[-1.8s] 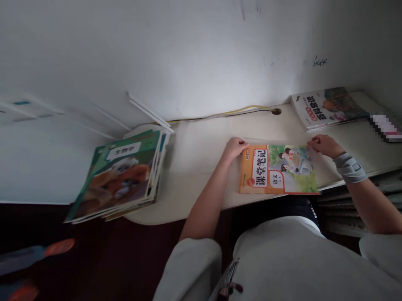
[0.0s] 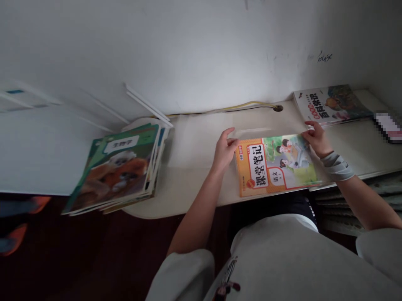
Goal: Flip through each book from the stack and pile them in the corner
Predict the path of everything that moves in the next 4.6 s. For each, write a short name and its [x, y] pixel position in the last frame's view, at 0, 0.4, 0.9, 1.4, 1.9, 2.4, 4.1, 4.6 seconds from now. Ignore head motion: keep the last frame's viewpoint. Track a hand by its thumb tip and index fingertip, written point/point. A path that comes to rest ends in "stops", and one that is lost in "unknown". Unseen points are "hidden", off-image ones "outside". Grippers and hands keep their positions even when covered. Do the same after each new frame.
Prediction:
left hand: [239, 140]/[234, 130] [238, 134]/[239, 137] [241, 139]/[244, 142] [277, 172]/[274, 154] [286, 179]/[278, 157] [244, 151]/[240, 146] [245, 139]/[241, 145] [255, 146]/[261, 146]
right hand: [302, 133]/[303, 124] [302, 127]/[303, 131] [296, 134]/[294, 135] [296, 132]/[294, 133] [296, 133]/[294, 135] [298, 134]/[294, 129] [301, 130]/[309, 138] [293, 139]/[291, 138]

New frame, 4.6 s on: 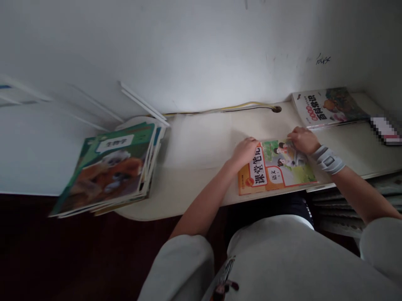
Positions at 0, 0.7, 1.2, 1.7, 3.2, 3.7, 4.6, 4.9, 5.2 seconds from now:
orange Chinese notes book in clear cover: [275, 166] [274, 166] [286, 183] [296, 168] [320, 109] [321, 106] [328, 106] stops
left hand: [253, 146]/[259, 146] [271, 143]/[266, 141] [275, 158]/[271, 158] [278, 139]/[275, 153] [320, 123]/[315, 110] [316, 119]/[312, 103] [219, 158]/[215, 151] [217, 158]/[216, 152] [219, 161]/[220, 156]
right hand: [292, 140]/[289, 139] [279, 164]/[275, 158] [295, 202]/[284, 198] [297, 190]/[290, 180] [342, 76]/[342, 75] [341, 79]/[341, 80] [253, 166]/[250, 154] [229, 168]/[227, 152] [232, 167]/[230, 149]

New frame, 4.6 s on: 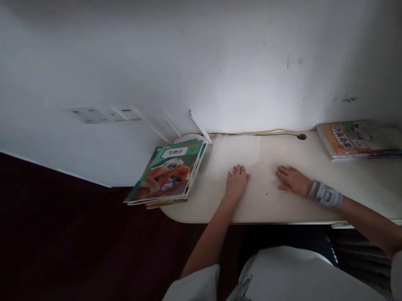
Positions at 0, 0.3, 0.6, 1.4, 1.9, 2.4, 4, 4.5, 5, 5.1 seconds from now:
clear plastic book cover: [232, 156] [232, 156] [234, 157] [239, 125] [253, 144] [266, 174] [289, 176] stops
green biology textbook with monkeys: [168, 170] [168, 170] [168, 170] [168, 170] [168, 170] [168, 170] hidden hidden [250, 147] [258, 163]
left hand: [248, 175]/[244, 167] [246, 174]/[245, 169] [248, 177]/[249, 173] [223, 180]/[224, 194] [214, 190]/[216, 198] [240, 201]/[235, 207] unknown
right hand: [278, 186]/[275, 174] [256, 184]/[255, 169] [259, 185]/[258, 168] [285, 166]/[284, 161] [290, 163]/[292, 165] [328, 180]/[328, 170] [310, 184]/[305, 171] [307, 192]/[304, 177] stops

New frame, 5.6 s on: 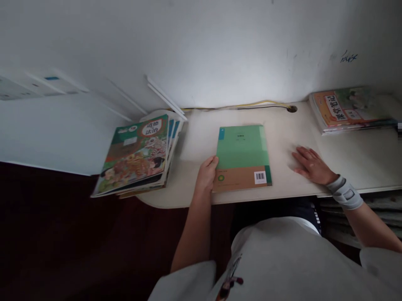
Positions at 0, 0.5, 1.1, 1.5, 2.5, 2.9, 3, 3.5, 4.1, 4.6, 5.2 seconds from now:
clear plastic book cover: [276, 155] [276, 155] [276, 155] [276, 155] [276, 155] [295, 151] [295, 151] [296, 152] [298, 149] [297, 153] [295, 156]
green biology textbook with monkeys: [242, 157] [243, 156] [243, 156] [243, 154] [255, 153] [254, 156] [255, 156] [255, 156] [259, 155] [262, 157] [262, 159]
left hand: [221, 156]/[223, 158] [239, 185]/[240, 163] [236, 189]/[240, 171] [228, 174]/[233, 182] [282, 178]/[290, 173] [283, 180]/[289, 176] [283, 180]/[290, 176] [283, 179]/[290, 176] [297, 175]/[299, 172] [300, 185]/[304, 182] [298, 188]/[305, 187]
right hand: [294, 169]/[293, 154] [295, 169]/[292, 154] [295, 169]/[292, 154] [295, 169]/[293, 155] [295, 162]/[299, 148] [304, 167]/[302, 155] [303, 166]/[302, 155] [301, 165]/[301, 155] [308, 163]/[302, 152] [307, 162]/[305, 150] [301, 142]/[296, 135]

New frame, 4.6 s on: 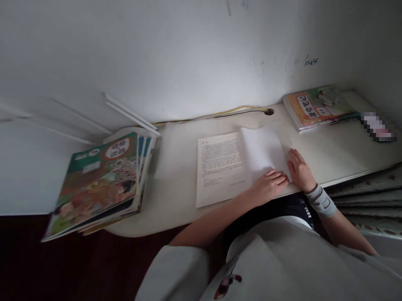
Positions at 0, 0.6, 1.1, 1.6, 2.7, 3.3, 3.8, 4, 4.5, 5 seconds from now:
clear plastic book cover: [276, 155] [275, 158] [274, 157] [275, 158] [277, 150] [282, 151] [282, 151] [282, 151] [285, 156] [286, 155]
green biology textbook with monkeys: [244, 164] [245, 165] [246, 165] [246, 164] [254, 163] [256, 162] [256, 162] [258, 163] [257, 165] [261, 161]
left hand: [283, 186]/[288, 182] [283, 189]/[289, 186] [285, 192]/[291, 190] [285, 189]/[292, 185] [210, 166]/[200, 155] [213, 169]/[208, 160] [210, 169]/[209, 161] stops
right hand: [288, 162]/[286, 151] [280, 143]/[275, 137] [273, 133]/[273, 129] [256, 158]/[252, 143] [253, 171]/[254, 162] [264, 193]/[257, 176] [276, 182]/[268, 172] [279, 184]/[273, 173] [251, 149]/[251, 136] [256, 144]/[255, 132]

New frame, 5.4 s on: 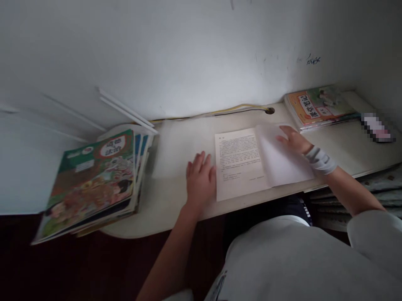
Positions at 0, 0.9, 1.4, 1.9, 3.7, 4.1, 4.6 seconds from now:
clear plastic book cover: [288, 155] [253, 155] [229, 165] [231, 166] hidden [250, 150] [284, 156]
green biology textbook with monkeys: [263, 160] [240, 162] [234, 162] [235, 163] hidden [255, 146] [285, 155]
left hand: [217, 168]/[215, 156] [217, 166]/[212, 153] [193, 159]/[205, 157] [230, 145]/[224, 135] [196, 157]/[192, 150] [204, 157]/[202, 150] [226, 163]/[221, 154]
right hand: [275, 137]/[277, 128] [258, 152]/[247, 144] [221, 177]/[217, 155] [227, 168]/[224, 151] unknown

